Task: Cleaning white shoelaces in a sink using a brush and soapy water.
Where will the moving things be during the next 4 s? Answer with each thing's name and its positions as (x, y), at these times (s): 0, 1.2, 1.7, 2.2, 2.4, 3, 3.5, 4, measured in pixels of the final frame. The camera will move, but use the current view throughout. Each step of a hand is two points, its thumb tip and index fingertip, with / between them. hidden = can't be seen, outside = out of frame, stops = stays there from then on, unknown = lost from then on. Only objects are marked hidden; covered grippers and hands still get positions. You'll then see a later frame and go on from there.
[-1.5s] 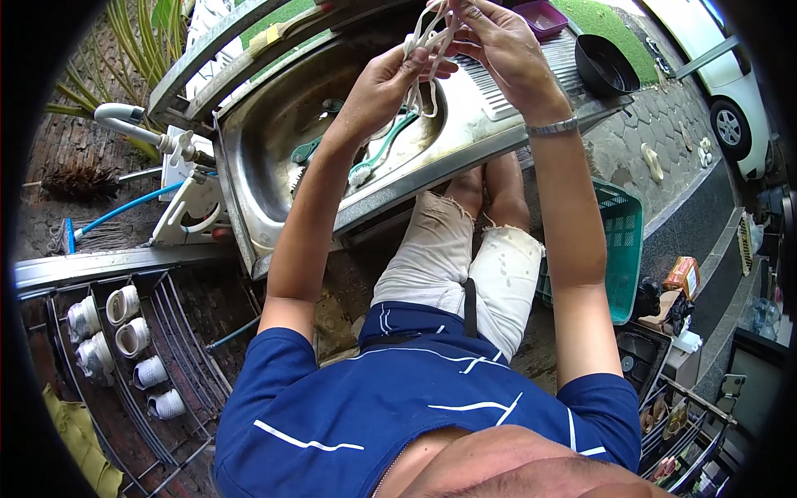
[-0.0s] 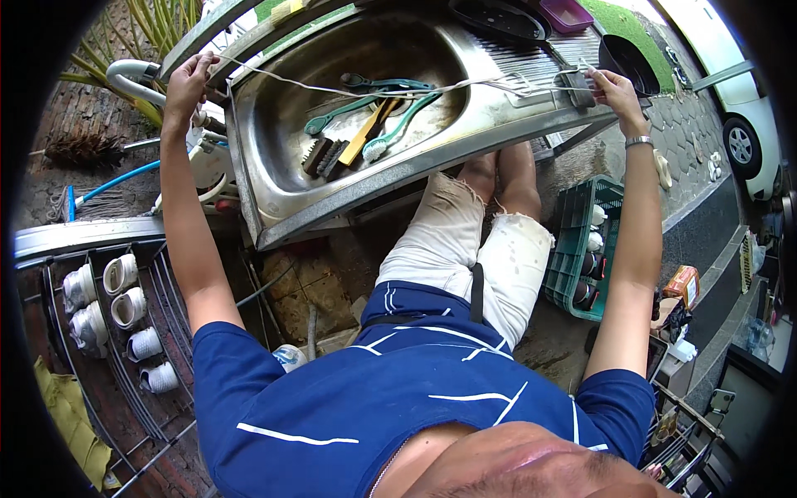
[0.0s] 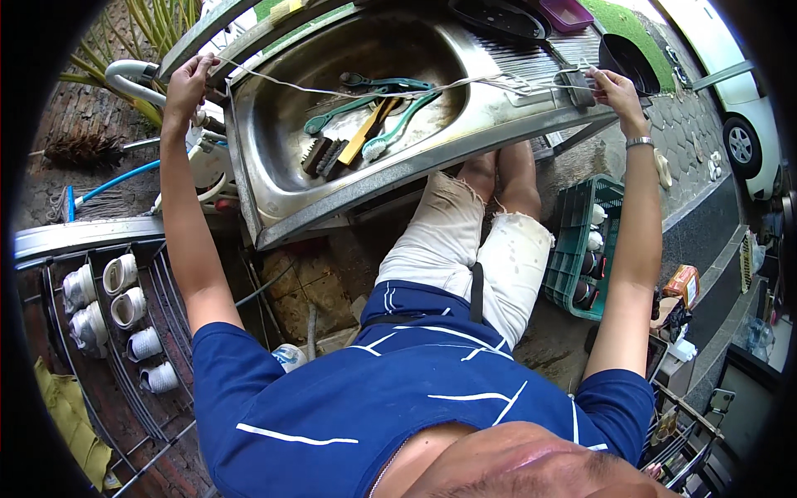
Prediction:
white shoelace: (405, 93) (486, 73) (420, 83) (441, 85) (436, 86) (386, 66) (392, 15) (361, 14)
left hand: (210, 56)/(219, 64) (444, 54)/(443, 55) (206, 152)/(192, 122) (222, 150)/(218, 136) (227, 131)/(224, 115) unknown
right hand: (588, 70)/(586, 81) (520, 106)/(520, 102) (545, 83)/(544, 80) (555, 106)/(569, 110) (555, 93)/(565, 96) outside outside outside

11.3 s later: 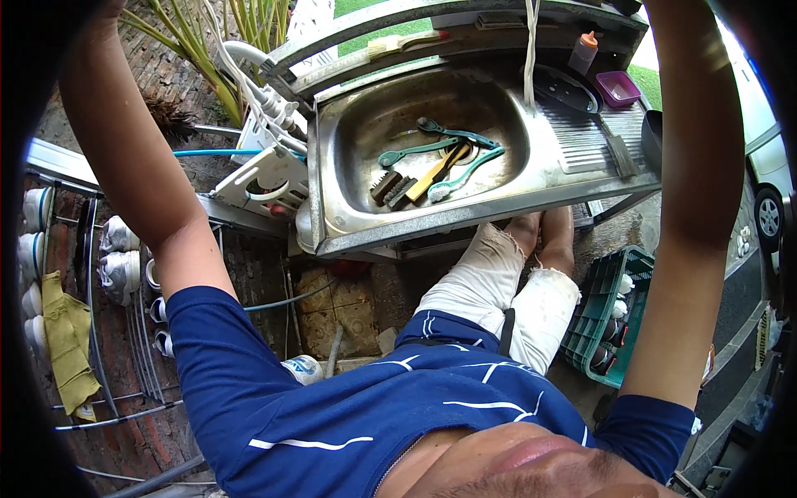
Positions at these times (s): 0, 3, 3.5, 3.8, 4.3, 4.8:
white shoelace: hidden (479, 106) (494, 89) (485, 71) (481, 72) (475, 101)
white shoelace: hidden (454, 103) (428, 117) (428, 116) (421, 95) (432, 102)

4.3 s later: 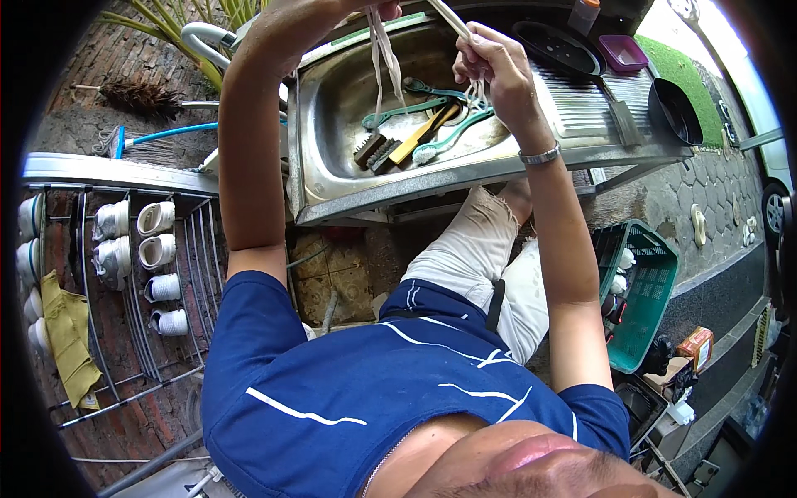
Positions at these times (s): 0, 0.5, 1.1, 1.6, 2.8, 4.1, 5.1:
white shoelace: (453, 22) (446, 54) (448, 58) (494, 80) (558, 115) (553, 113) (559, 115)
white shoelace: (384, 52) (396, 58) (400, 54) (493, 83) (558, 116) (553, 116) (559, 119)
left hand: outside outside outside (463, 60)/(459, 59) (534, 124)/(531, 112) (531, 123)/(521, 123) (531, 122)/(520, 125)
right hand: (476, 36)/(466, 59) (453, 46)/(434, 59) (452, 11)/(379, 47) (530, 98)/(534, 127) (581, 103)/(592, 108) (581, 110)/(581, 101) (592, 119)/(594, 111)

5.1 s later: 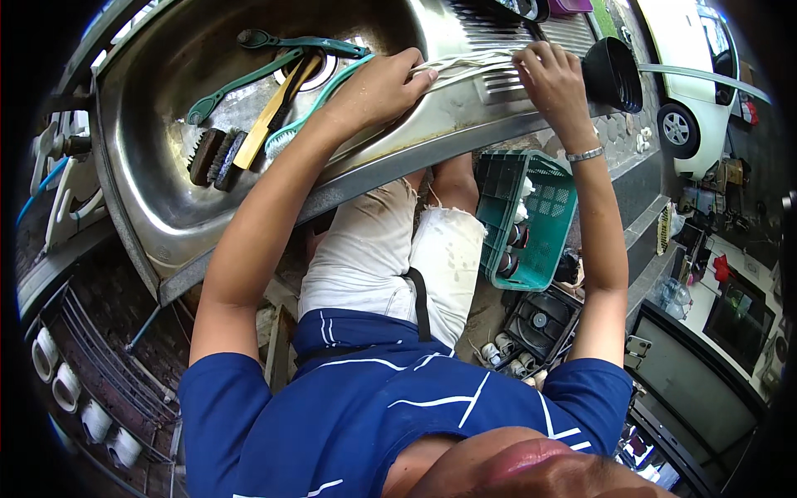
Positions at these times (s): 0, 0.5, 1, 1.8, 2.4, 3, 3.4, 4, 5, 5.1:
white shoelace: (471, 62) (462, 63) (452, 64) (440, 51) (453, 53) (460, 54) (451, 55) (446, 50) (463, 55) (466, 55)
white shoelace: (471, 67) (462, 68) (452, 70) (440, 60) (449, 63) (458, 62) (450, 65) (445, 65) (463, 59) (466, 60)
dark flat paintbrush: (538, 32) (538, 32) (538, 32) (538, 32) (538, 32) (557, 65) (538, 33) stops
left hand: (433, 76)/(412, 75) (439, 82)/(411, 75) (433, 63)/(431, 85) (392, 29)/(408, 52) (385, 32)/(426, 54) (394, 40)/(423, 56) (397, 40)/(424, 58) (391, 37)/(418, 58) (425, 51)/(394, 3) (441, 69)/(418, 20)
right hand: (514, 67)/(518, 57) (506, 72)/(502, 47) (490, 71)/(477, 52) (492, 69)/(479, 51) (515, 76)/(511, 65) (558, 74)/(554, 66) (498, 72)/(488, 58) (492, 75)/(501, 68) (520, 61)/(515, 36) (521, 65)/(517, 42)

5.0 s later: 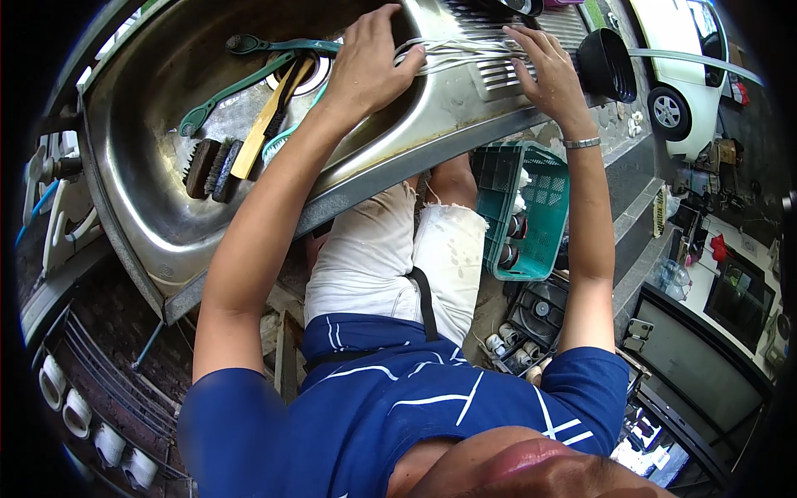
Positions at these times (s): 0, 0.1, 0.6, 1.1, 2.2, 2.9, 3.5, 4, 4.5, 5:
white shoelace: (461, 51) (464, 51) (465, 53) (472, 51) (469, 52) (455, 58) (464, 63) (470, 66) (474, 73) (470, 75)
white shoelace: (461, 56) (464, 56) (465, 56) (473, 57) (469, 54) (455, 62) (464, 65) (470, 69) (475, 77) (470, 79)
dark flat paintbrush: (533, 25) (533, 25) (533, 25) hidden (560, 58) outside (510, 38) (528, 40) (541, 46) (547, 45)
left hand: (423, 48)/(389, 1) (440, 66)/(414, 18) (426, 63)/(409, 49) (483, 95)/(477, 25) (428, 70)/(416, 95) (426, 78)/(410, 100) (440, 82)/(418, 99) (436, 86)/(418, 101) (435, 94)/(417, 107) (430, 96)/(412, 110)
right hand: (517, 56)/(512, 32) (518, 60)/(513, 37) (517, 59)/(519, 47) (509, 44)/(506, 39) (556, 61)/(572, 51) outside (490, 31)/(498, 21) (511, 30)/(518, 32) (533, 42)/(538, 46) (540, 41)/(549, 47)

